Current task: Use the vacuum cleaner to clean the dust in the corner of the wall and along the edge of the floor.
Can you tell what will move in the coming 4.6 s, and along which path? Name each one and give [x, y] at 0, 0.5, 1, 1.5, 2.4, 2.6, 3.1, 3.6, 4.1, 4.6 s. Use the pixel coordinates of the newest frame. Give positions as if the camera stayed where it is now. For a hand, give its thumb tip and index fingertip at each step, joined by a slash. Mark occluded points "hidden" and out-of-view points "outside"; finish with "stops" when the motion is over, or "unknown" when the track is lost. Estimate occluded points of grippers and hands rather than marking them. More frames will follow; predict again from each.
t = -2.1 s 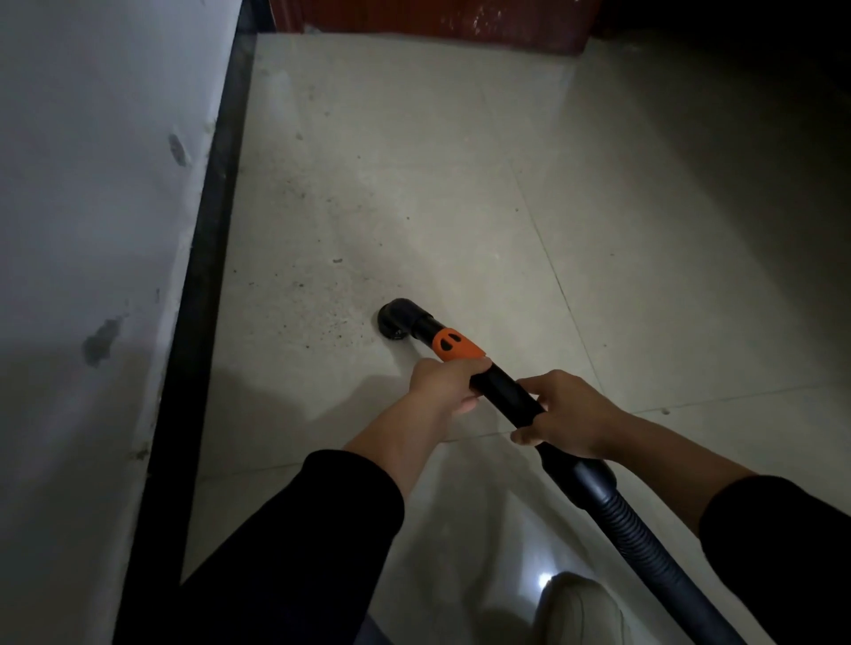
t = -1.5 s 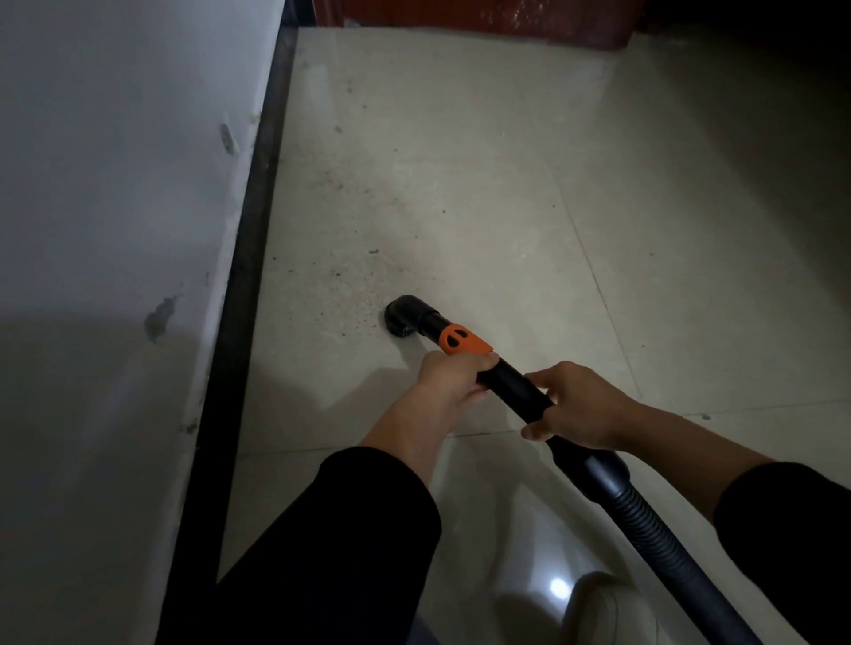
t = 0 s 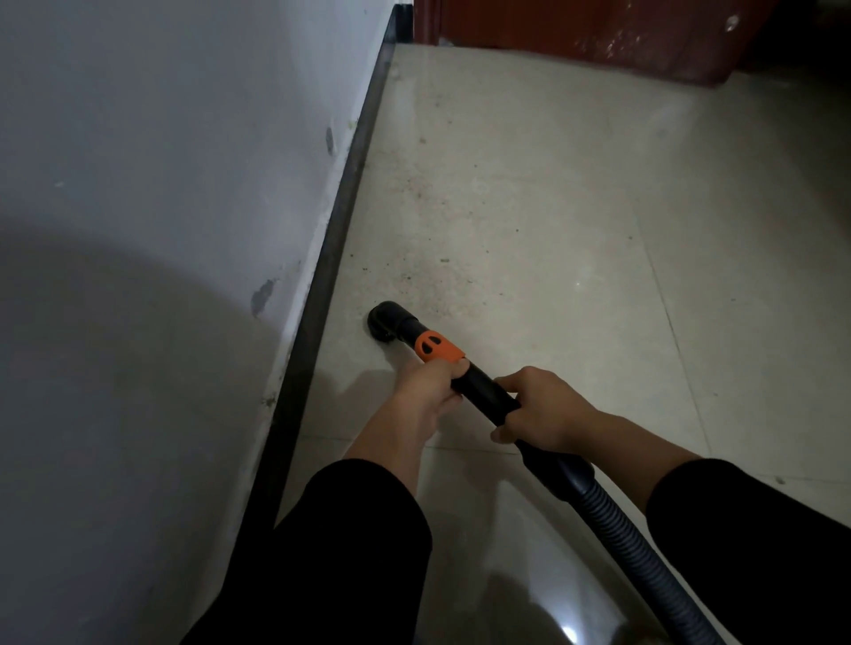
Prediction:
black and orange vacuum wand with hose: [483, 391] [452, 375] [433, 366] [462, 370] [529, 387] [543, 390] [569, 387] [597, 386] [582, 404] [545, 404]
left hand: [466, 366]/[448, 366] [432, 351]/[425, 355] [424, 341]/[418, 346] [452, 345]/[442, 350] [522, 359]/[508, 363] [536, 361]/[522, 365] [562, 359]/[555, 359] [590, 359]/[586, 357] [569, 371]/[545, 375] [535, 368]/[516, 371]
right hand: [491, 431]/[487, 401] [461, 408]/[459, 386] [444, 390]/[447, 375] [473, 393]/[480, 379] [535, 417]/[539, 401] [549, 419]/[554, 405] [574, 417]/[581, 404] [598, 415]/[610, 402] [586, 445]/[583, 412] [549, 443]/[547, 407]

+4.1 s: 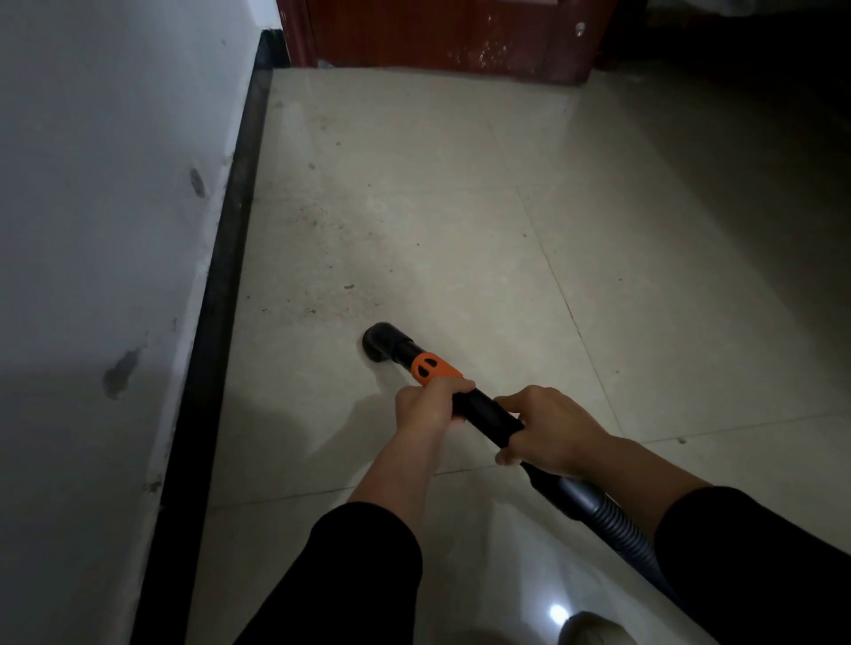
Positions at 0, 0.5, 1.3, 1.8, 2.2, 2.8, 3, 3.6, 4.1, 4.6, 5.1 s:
black and orange vacuum wand with hose: [487, 415] [452, 423] [496, 324] [491, 303] [481, 304] [454, 326] [447, 334] [441, 344] [408, 346] [371, 351] [341, 351]
left hand: [470, 385]/[451, 391] [435, 389]/[422, 393] [482, 305]/[480, 314] [481, 284]/[479, 288] [471, 283]/[465, 291] [443, 303]/[439, 309] [436, 311]/[432, 320] [427, 323]/[424, 329] [396, 324]/[394, 331] [356, 326]/[353, 334] [322, 325]/[323, 335]
right hand: [493, 456]/[489, 422] [458, 464]/[455, 425] [500, 355]/[502, 334] [495, 331]/[494, 318] [490, 328]/[482, 320] [461, 354]/[453, 337] [456, 365]/[447, 346] [452, 379]/[448, 360] [419, 382]/[414, 363] [383, 388]/[379, 367] [351, 385]/[353, 368]

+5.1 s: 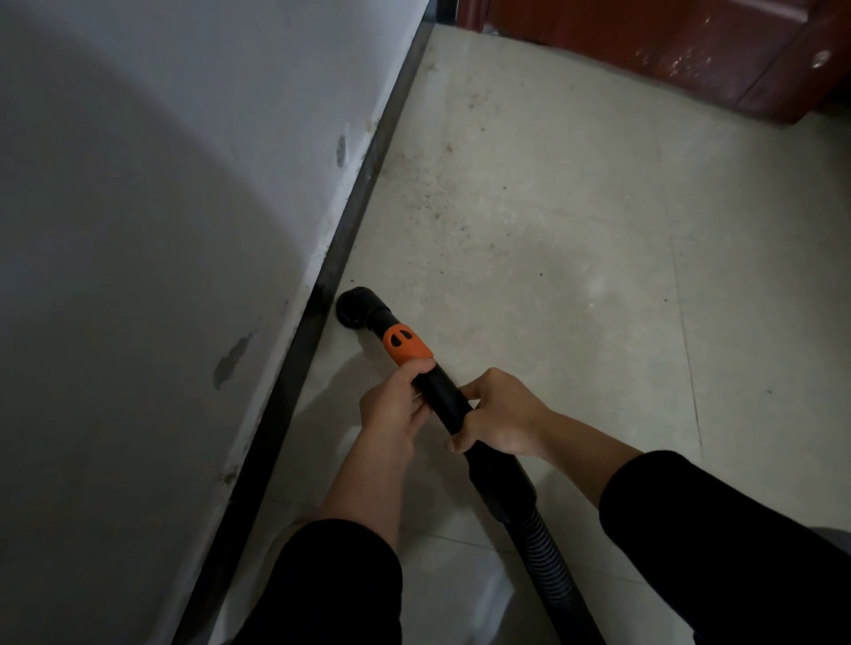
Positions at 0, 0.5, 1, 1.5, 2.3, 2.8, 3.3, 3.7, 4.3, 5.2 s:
black and orange vacuum wand with hose: [444, 398] [436, 390] [431, 364] [426, 340] [460, 370] [512, 388] [577, 413] [610, 440] [610, 482] [556, 373]
left hand: [434, 364]/[428, 370] [423, 358]/[422, 365] [418, 332]/[420, 339] [415, 306]/[414, 313] [450, 337]/[448, 342] [503, 355]/[497, 358] [567, 377]/[561, 382] [596, 404]/[592, 411] [581, 453]/[577, 450] [554, 339]/[538, 347]
right hand: [448, 444]/[450, 418] [438, 436]/[437, 405] [430, 401]/[433, 377] [422, 372]/[427, 351] [460, 407]/[463, 386] [521, 429]/[510, 402] [584, 461]/[571, 428] [621, 494]/[598, 448] [647, 535]/[598, 481] [563, 416]/[555, 388]

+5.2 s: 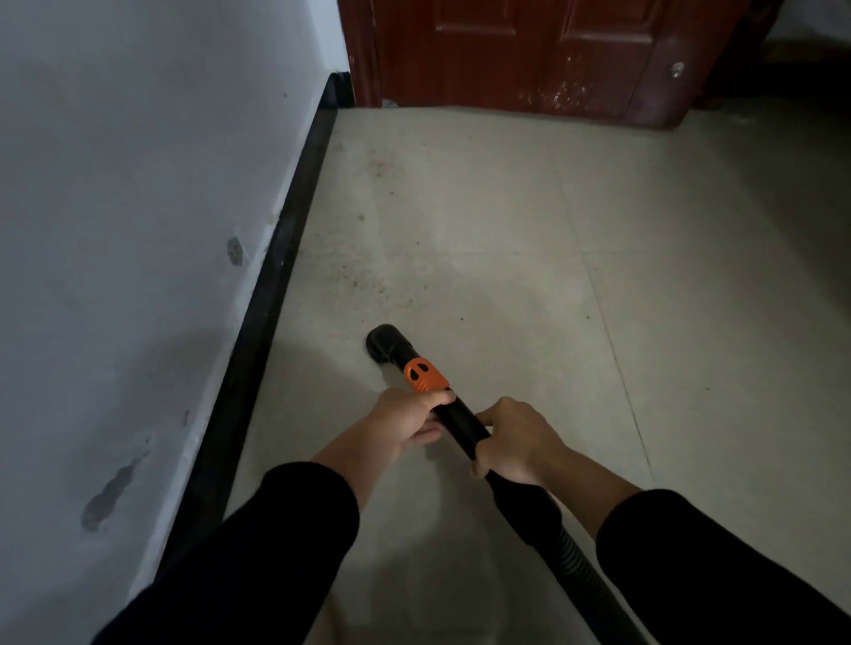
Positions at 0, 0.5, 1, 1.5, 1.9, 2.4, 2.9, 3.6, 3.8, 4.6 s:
black and orange vacuum wand with hose: [463, 426] [398, 401] [363, 395] [397, 401] [441, 405] [490, 414] [530, 416] [499, 444] [490, 415] [491, 334]
left hand: [454, 391]/[443, 401] [391, 372]/[384, 378] [351, 366]/[351, 371] [386, 372]/[389, 375] [433, 374]/[432, 377] [488, 383]/[487, 387] [533, 384]/[530, 388] [486, 411]/[484, 414] [481, 383]/[478, 388] [487, 307]/[484, 312]
right hand: [472, 471]/[468, 440] [399, 441]/[401, 418] [359, 432]/[363, 407] [384, 441]/[397, 413] [426, 445]/[443, 421] [473, 459]/[500, 441] [511, 464]/[534, 445] [511, 496]/[522, 470] [498, 462]/[509, 439] [490, 373]/[502, 354]

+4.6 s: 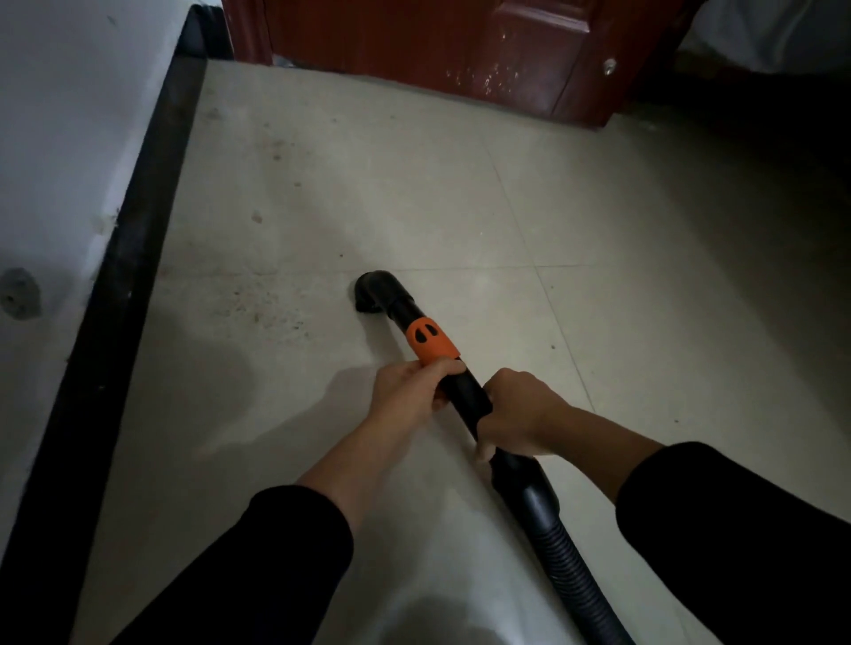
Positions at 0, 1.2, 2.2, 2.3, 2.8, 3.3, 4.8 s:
black and orange vacuum wand with hose: [469, 399] [437, 340] [442, 396] [434, 395] [402, 385] [349, 396] [264, 363]
left hand: [462, 363]/[459, 370] [423, 306]/[415, 318] [415, 364]/[414, 371] [407, 362]/[405, 369] [380, 351]/[378, 359] [322, 360]/[320, 366] [245, 336]/[256, 336]
right hand: [474, 455]/[482, 420] [446, 388]/[440, 358] [460, 446]/[445, 406] [452, 446]/[439, 407] [415, 437]/[407, 403] [365, 448]/[359, 416] [282, 392]/[282, 370]

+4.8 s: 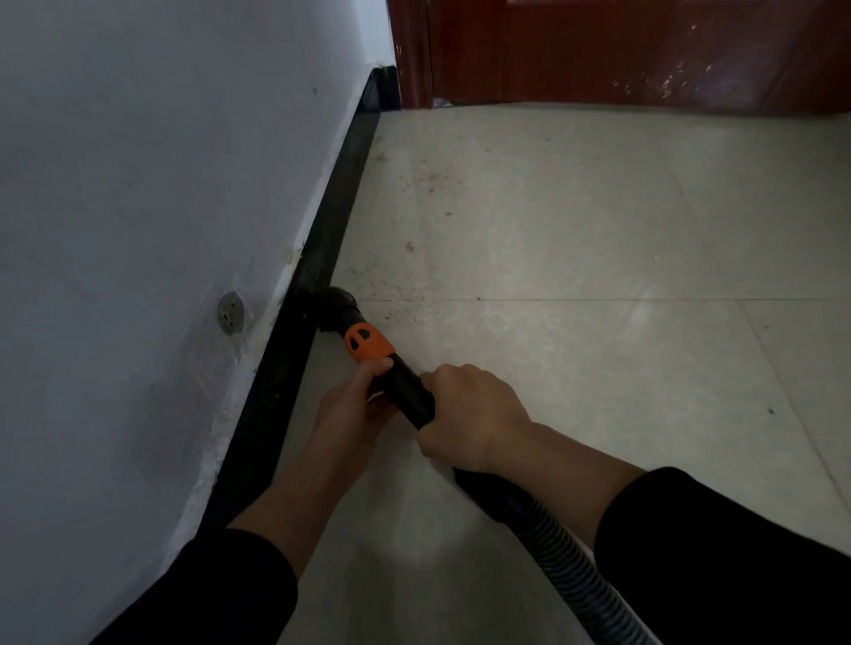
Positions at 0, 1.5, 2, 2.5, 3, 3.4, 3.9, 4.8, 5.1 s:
black and orange vacuum wand with hose: [407, 394] [510, 404] [574, 400] [640, 406] [705, 461] [630, 469] [528, 468] [608, 440] [633, 447]
left hand: [391, 364]/[401, 364] [489, 369]/[493, 373] [553, 360]/[553, 364] [620, 365]/[618, 372] [672, 410]/[667, 417] [600, 420]/[600, 428] [500, 422]/[499, 423] [575, 391]/[575, 401] [597, 398]/[598, 407]
right hand: [422, 427]/[423, 403] [530, 455]/[528, 421] [593, 450]/[591, 418] [662, 466]/[651, 429] [744, 550]/[720, 496] [664, 556]/[644, 500] [560, 549]/[539, 493] [638, 524]/[609, 462] [662, 535]/[631, 469]

